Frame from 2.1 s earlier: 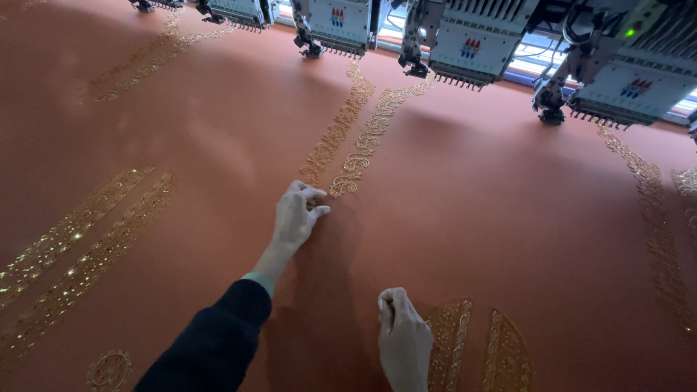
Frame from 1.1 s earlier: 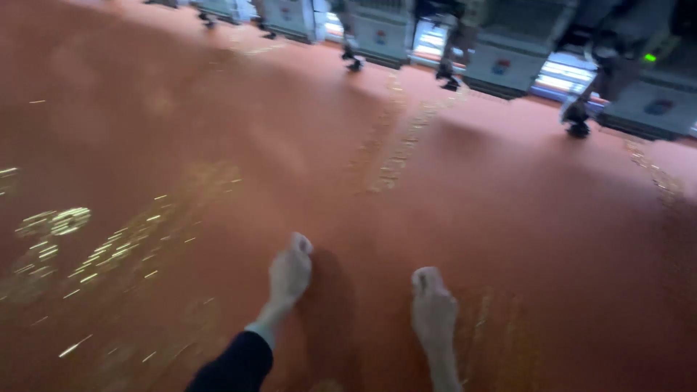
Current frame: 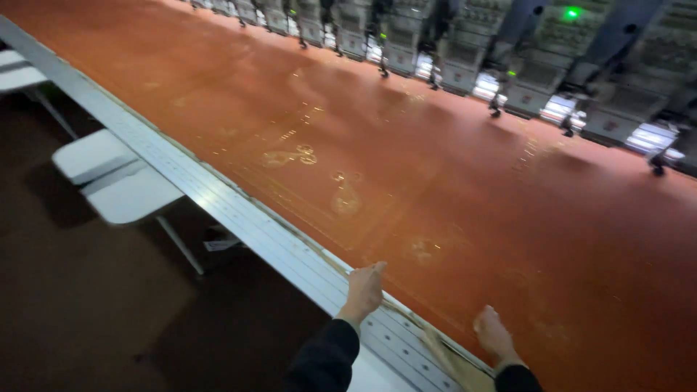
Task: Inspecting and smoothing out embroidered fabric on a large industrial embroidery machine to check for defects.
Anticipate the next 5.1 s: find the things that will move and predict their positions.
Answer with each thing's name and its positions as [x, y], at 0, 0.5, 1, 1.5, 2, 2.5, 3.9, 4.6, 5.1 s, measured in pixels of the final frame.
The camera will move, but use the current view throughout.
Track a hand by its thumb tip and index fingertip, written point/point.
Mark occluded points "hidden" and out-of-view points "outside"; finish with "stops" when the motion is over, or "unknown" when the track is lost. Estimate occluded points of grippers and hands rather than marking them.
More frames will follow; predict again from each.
left hand: [372, 280]/[384, 265] [353, 324]/[347, 315] [376, 301]/[380, 283] [375, 321]/[383, 296] [384, 322]/[392, 304] [381, 357]/[385, 333] [392, 358]/[398, 337] [388, 378]/[398, 358] outside
right hand: [488, 327]/[481, 323] [558, 374]/[561, 377] [418, 333]/[431, 313] [444, 366]/[470, 347] [443, 341]/[455, 325] [455, 318]/[456, 318] [445, 349]/[450, 322] [429, 311]/[432, 300] [427, 328]/[423, 316]

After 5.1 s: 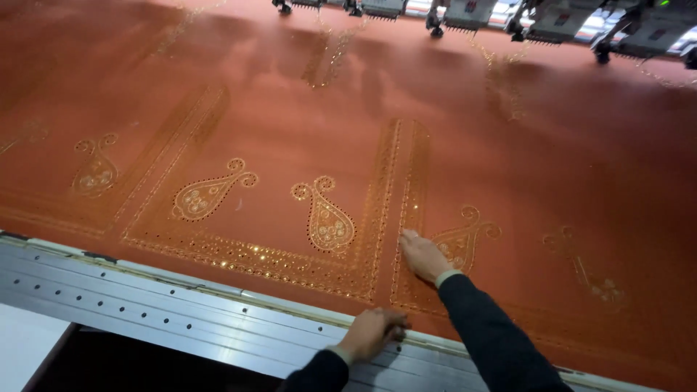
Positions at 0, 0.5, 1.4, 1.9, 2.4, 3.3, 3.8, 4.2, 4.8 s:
left hand: [397, 330]/[405, 328] [380, 311]/[382, 304] [365, 301]/[364, 297] [305, 289]/[299, 275] [341, 303]/[342, 298] [314, 158]/[310, 158] [323, 92]/[324, 96] [316, 79]/[318, 84] [317, 70]/[319, 76]
right hand: [406, 252]/[399, 245] [426, 270]/[426, 275] [391, 303]/[390, 286] [414, 285]/[419, 260] [369, 285]/[370, 283] [355, 130]/[361, 127] [339, 75]/[344, 74] [335, 70]/[339, 72] [344, 76]/[341, 74]

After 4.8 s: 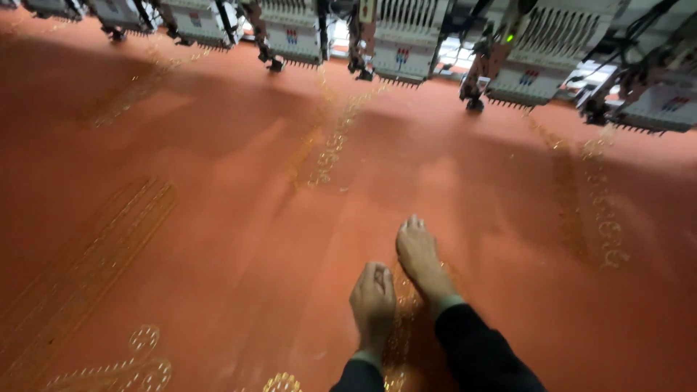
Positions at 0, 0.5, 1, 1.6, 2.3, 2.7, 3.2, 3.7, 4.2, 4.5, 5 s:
left hand: [382, 271]/[383, 278] [382, 268]/[383, 275] [385, 270]/[387, 278] [391, 286]/[390, 294] outside outside outside outside outside outside outside
right hand: [412, 240]/[407, 234] [423, 230]/[424, 234] [417, 241]/[415, 242] [472, 296]/[471, 299] outside outside outside outside outside outside outside

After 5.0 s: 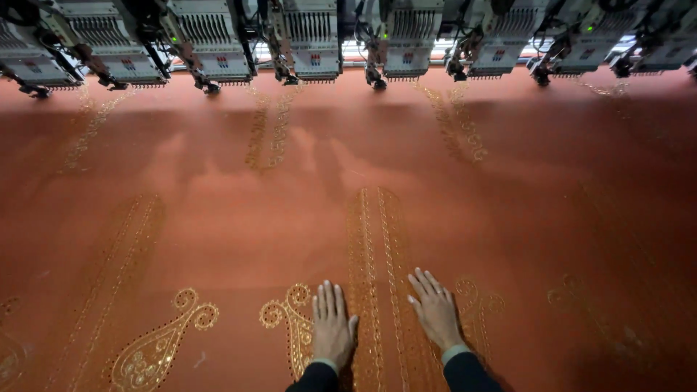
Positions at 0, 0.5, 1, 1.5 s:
left hand: [358, 314]/[337, 286] [384, 281]/[381, 257] [364, 202]/[350, 180] [376, 200]/[358, 170]
right hand: [409, 297]/[411, 274] [407, 263]/[409, 245] [372, 157]/[376, 156] [370, 140]/[373, 139]

